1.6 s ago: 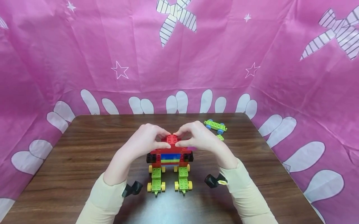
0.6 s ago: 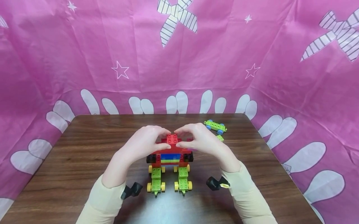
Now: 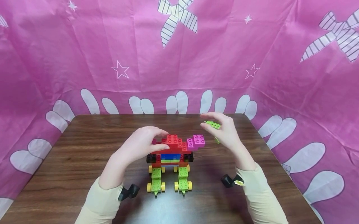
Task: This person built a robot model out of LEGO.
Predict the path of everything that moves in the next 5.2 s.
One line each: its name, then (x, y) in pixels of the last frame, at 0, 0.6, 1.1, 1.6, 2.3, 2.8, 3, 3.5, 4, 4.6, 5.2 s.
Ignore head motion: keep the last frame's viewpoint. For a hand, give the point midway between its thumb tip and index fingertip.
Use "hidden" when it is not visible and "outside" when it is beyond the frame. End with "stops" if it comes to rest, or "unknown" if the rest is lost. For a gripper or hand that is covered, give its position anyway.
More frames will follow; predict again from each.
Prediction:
small lime green square brick: (217, 141) (217, 141) (217, 141) (217, 141) (218, 139) (218, 138) (216, 137) (213, 128) (203, 117) (184, 120) (175, 130)
right hand: (205, 121) (221, 129) (224, 136) (223, 139) (221, 140) (221, 140) (220, 138) (216, 128) (206, 117) (186, 123) (175, 135)

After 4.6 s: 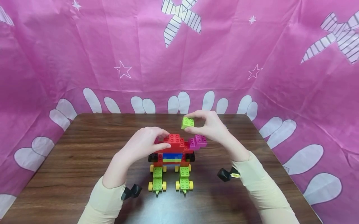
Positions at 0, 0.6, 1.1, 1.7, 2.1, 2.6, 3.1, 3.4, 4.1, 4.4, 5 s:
small lime green square brick: (188, 123) (177, 134) stops
right hand: (188, 124) (177, 136) (176, 137) stops

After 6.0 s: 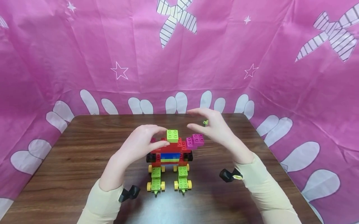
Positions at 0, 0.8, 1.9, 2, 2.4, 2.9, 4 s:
right hand: (191, 120) (217, 118) (220, 126) (220, 126) (219, 126) (219, 126) (216, 120)

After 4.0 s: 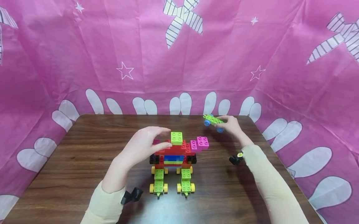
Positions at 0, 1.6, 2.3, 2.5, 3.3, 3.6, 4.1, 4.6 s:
lime green car base with blue wheels: (215, 122) (201, 113) (178, 129) (176, 132) stops
right hand: (221, 122) (205, 113) (182, 130) (180, 133) stops

